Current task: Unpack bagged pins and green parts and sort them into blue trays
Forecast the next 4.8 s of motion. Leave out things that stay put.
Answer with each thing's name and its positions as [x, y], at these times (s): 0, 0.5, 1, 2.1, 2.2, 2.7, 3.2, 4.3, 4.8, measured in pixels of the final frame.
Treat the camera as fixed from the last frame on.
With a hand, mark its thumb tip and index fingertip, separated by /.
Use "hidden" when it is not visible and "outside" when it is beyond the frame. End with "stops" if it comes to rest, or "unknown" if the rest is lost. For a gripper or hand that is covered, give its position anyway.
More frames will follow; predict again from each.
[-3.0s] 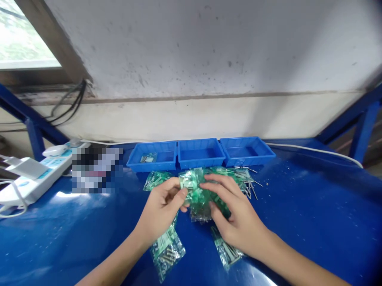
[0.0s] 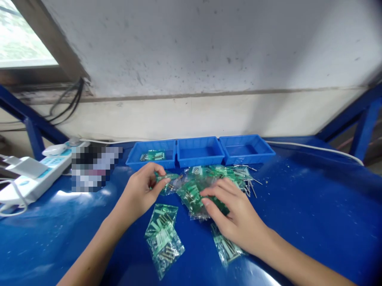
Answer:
green bag of pins and parts: [169, 184] [200, 190] [196, 191] [199, 188] [200, 193] [118, 135] [157, 155] stops
green bag of pins and parts: [191, 196] [191, 196] [191, 196] [191, 196] [191, 196] [191, 196] [195, 192] [203, 193] [199, 194]
left hand: [167, 179]/[165, 177] [190, 211]/[199, 213] [188, 192]/[187, 195] [192, 207]/[203, 201] [190, 200]/[198, 199] [123, 150]/[122, 135] [189, 197]/[185, 185] [185, 196]/[192, 197] [185, 189]/[194, 200]
right hand: [208, 202]/[201, 200] [211, 189]/[213, 196] [214, 198]/[203, 192] [211, 199]/[198, 191] [209, 205]/[194, 191] [214, 205]/[212, 207] [217, 192]/[218, 197] [208, 201]/[203, 202] [214, 199]/[196, 187]

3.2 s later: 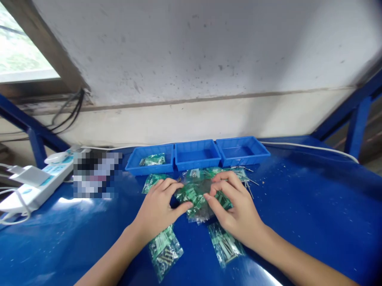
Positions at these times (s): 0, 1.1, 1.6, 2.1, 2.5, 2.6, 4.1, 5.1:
green bag of pins and parts: [191, 195] [197, 195] [195, 196] [202, 193] [198, 200] [198, 203] [154, 160] [154, 160]
left hand: [187, 200]/[183, 188] [182, 199]/[188, 200] [182, 192]/[191, 203] [186, 204]/[200, 196] [180, 193]/[193, 210] [185, 194]/[187, 210] [187, 209]/[197, 210] [186, 215]/[200, 213]
right hand: [212, 194]/[214, 199] [204, 203]/[200, 204] [210, 201]/[193, 189] [209, 192]/[209, 205] [211, 203]/[194, 190] [213, 205]/[190, 195] [204, 201]/[195, 207] [203, 203]/[195, 204]

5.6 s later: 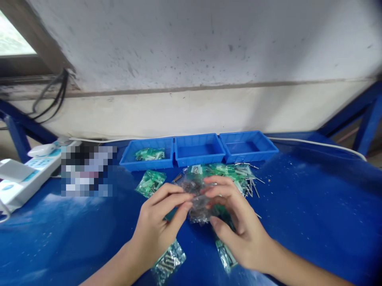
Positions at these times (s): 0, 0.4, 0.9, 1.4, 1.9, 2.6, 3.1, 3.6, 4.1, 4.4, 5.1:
clear bag of metal pins: [198, 191] [201, 169] [203, 148] stops
green bag of pins and parts: [168, 261] [168, 261] [167, 256] [157, 236] [181, 190] [200, 204] [202, 209] [201, 209] [203, 212] [200, 210] [202, 195]
left hand: [185, 202]/[195, 200] [174, 203]/[181, 193] [161, 254]/[178, 217] [170, 222]/[172, 203] [168, 192]/[171, 189] [189, 204]/[194, 195] [186, 200]/[192, 202] [188, 201]/[190, 205] [186, 203]/[192, 206] [183, 200]/[189, 203] [186, 193]/[189, 197]

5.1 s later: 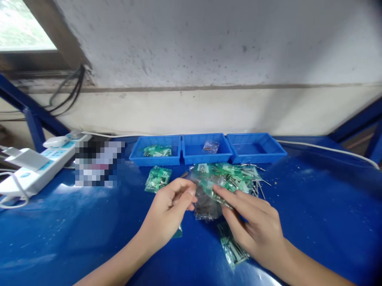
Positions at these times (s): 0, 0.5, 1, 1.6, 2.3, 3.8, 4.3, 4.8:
green bag of pins and parts: [212, 191] [207, 189] [211, 197] [225, 194] [212, 198] [165, 150] stops
left hand: [194, 190]/[197, 194] [197, 188]/[200, 199] [198, 201]/[200, 214] [202, 203]/[201, 213] [206, 212]/[207, 218] [205, 209]/[203, 211] unknown
right hand: [227, 205]/[213, 190] [222, 213]/[207, 190] [221, 192]/[214, 183] [237, 199]/[231, 203] [222, 197]/[219, 182] [176, 162]/[168, 144] [246, 182]/[240, 178] [225, 203]/[218, 200]

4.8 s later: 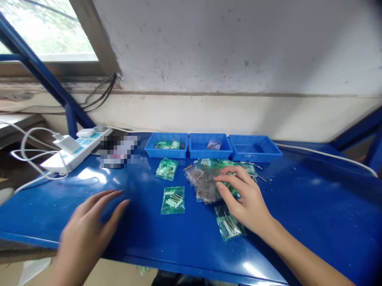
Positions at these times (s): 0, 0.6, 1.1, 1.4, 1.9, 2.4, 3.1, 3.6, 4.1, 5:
green bag of pins and parts: [167, 168] [169, 164] [181, 168] [179, 167] [174, 166] stops
green bag of pins and parts: [208, 164] [208, 164] [208, 164] [208, 164] [210, 171] [214, 178] [210, 178] [213, 184] [208, 173] [214, 184]
left hand: [125, 202]/[122, 195] [170, 162]/[164, 157] [191, 172]/[190, 160] [200, 167]/[202, 167] [202, 171]/[203, 172] [203, 174]/[206, 177] [206, 173]/[207, 183] [209, 194]/[215, 189] [201, 176]/[202, 177] [203, 188]/[215, 186]
right hand: [221, 185]/[215, 182] [224, 181]/[218, 179] [232, 158]/[228, 154] [234, 168]/[230, 164] [224, 180]/[219, 171] [228, 178]/[222, 174] [227, 191]/[216, 186] [220, 186]/[211, 175] [220, 184]/[212, 175] [219, 183]/[213, 190]

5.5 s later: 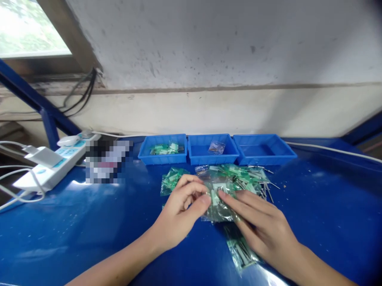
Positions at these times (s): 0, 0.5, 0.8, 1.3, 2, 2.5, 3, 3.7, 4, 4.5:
green bag of pins and parts: [218, 200] [167, 148] stops
green bag of pins and parts: hidden [222, 170] [222, 170] [222, 170] [206, 183] [220, 197] [219, 192] [225, 193] [226, 192] [219, 193]
left hand: [209, 195]/[211, 201] [172, 157]/[165, 138] [200, 190]/[204, 178] [206, 201]/[202, 197] [203, 186]/[201, 191] [213, 213]/[235, 213] [213, 196]/[211, 209] [216, 209]/[223, 199] [218, 211]/[223, 203] [211, 195]/[212, 195]
right hand: [238, 211]/[220, 193] [253, 181]/[247, 167] [242, 183]/[237, 169] [225, 201]/[220, 184] [217, 232]/[207, 202] [234, 198]/[234, 206] [238, 210]/[228, 208] [230, 200]/[228, 210] [230, 200]/[220, 195] [235, 212]/[219, 199]

